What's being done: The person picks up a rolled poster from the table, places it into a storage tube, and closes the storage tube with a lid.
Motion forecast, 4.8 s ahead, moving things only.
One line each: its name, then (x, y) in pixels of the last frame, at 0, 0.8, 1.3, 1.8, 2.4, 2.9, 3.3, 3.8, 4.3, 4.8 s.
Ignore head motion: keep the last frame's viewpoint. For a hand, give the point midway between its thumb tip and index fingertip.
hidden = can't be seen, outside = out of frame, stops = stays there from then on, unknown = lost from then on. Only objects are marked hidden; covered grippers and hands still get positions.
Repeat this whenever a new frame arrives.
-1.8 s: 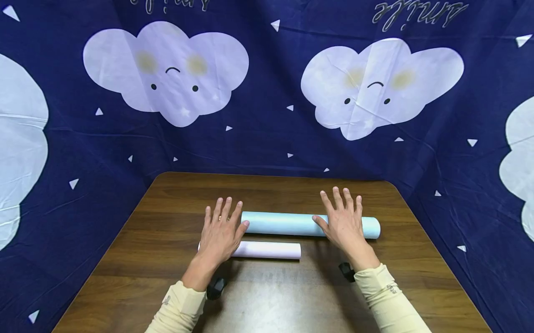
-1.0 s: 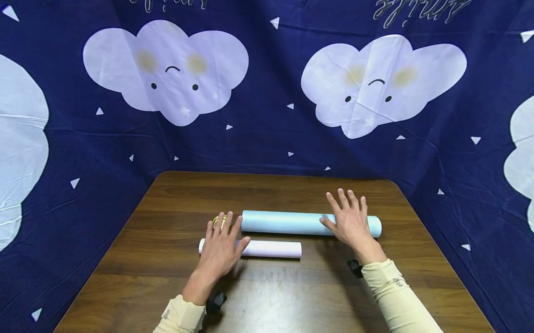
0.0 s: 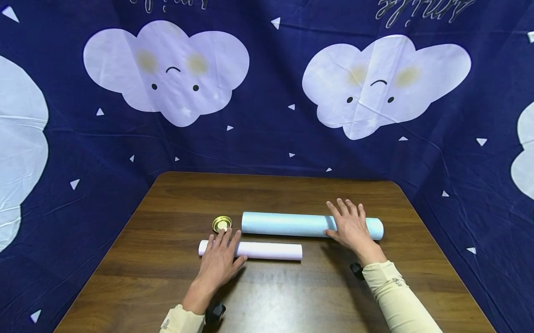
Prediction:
left hand: (243, 245) (240, 248) (239, 249) (237, 250) (237, 250) (235, 254) stops
right hand: (327, 217) (328, 224) (328, 226) stops

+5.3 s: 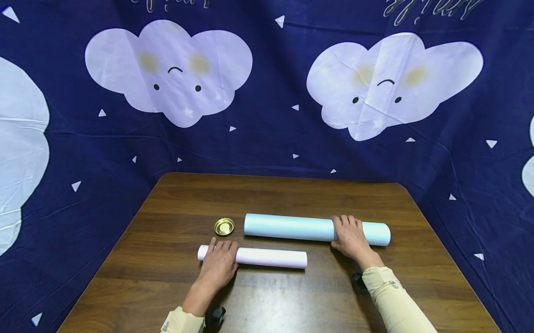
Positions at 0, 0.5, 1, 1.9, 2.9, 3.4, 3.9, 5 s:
white rolled poster: (253, 256) (252, 256) (252, 252) (250, 247) (246, 240) (243, 236) (237, 232) (217, 221)
light blue storage tube: (316, 229) (317, 230) (317, 228) (322, 222) (329, 215) (336, 213) (341, 213) (351, 211)
left hand: (235, 258) (235, 256) (235, 253) (233, 246) (230, 240) (227, 238) (222, 233) (201, 223)
right hand: (333, 231) (334, 231) (335, 230) (340, 224) (348, 217) (355, 216) (360, 215) (370, 214)

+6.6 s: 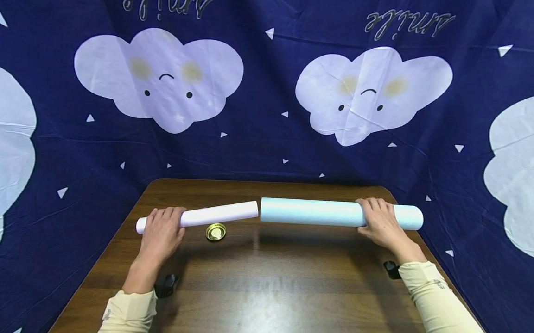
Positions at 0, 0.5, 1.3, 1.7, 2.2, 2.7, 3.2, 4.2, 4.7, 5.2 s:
white rolled poster: (199, 217) (205, 216) (218, 214) (225, 215) (235, 215) (240, 215) (240, 216) (242, 216) (242, 216) (237, 215)
light blue storage tube: (340, 214) (340, 214) (337, 216) (334, 216) (331, 216) (328, 217) (324, 216) stops
left hand: (183, 220) (188, 220) (202, 217) (209, 216) (218, 216) (226, 215) (235, 217) (242, 217) (242, 216) (232, 217)
right hand: (360, 215) (360, 216) (356, 217) (354, 217) (351, 217) (348, 217) (345, 216) stops

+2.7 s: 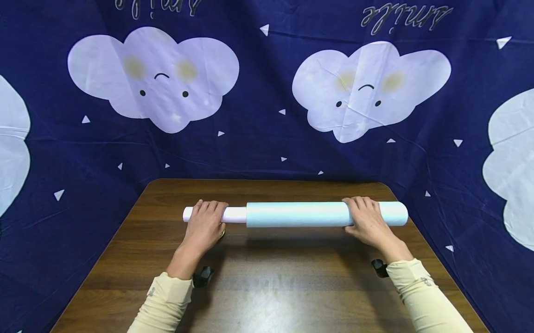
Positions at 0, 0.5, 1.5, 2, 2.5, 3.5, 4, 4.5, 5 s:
white rolled poster: (238, 215) (238, 215) (239, 216) (240, 215) (235, 214) (228, 213) stops
left hand: (224, 215) (233, 216) (240, 216) (240, 215) (230, 216) (208, 214) stops

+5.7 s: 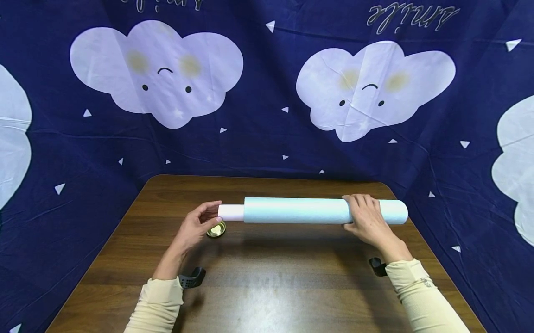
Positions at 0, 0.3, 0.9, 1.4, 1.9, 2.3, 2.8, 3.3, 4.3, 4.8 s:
left hand: (222, 211) (228, 211) (238, 211) (244, 211) (245, 211) (245, 211) (245, 211) (237, 206) (225, 218) (222, 221)

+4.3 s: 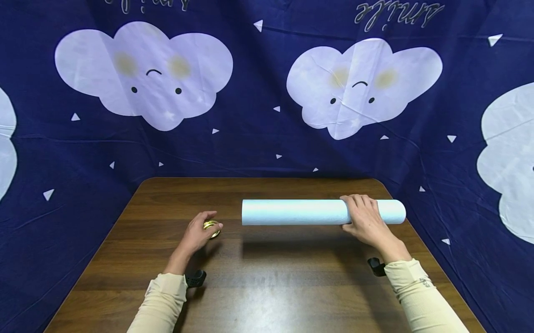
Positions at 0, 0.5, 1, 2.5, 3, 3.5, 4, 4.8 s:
round gold metal lid: (211, 228) (211, 228) (211, 228) (215, 228) (214, 229) (211, 228) (209, 222) (210, 213)
left hand: (219, 219) (216, 222) (215, 224) (216, 227) (214, 228) (211, 226) (211, 219) (214, 208)

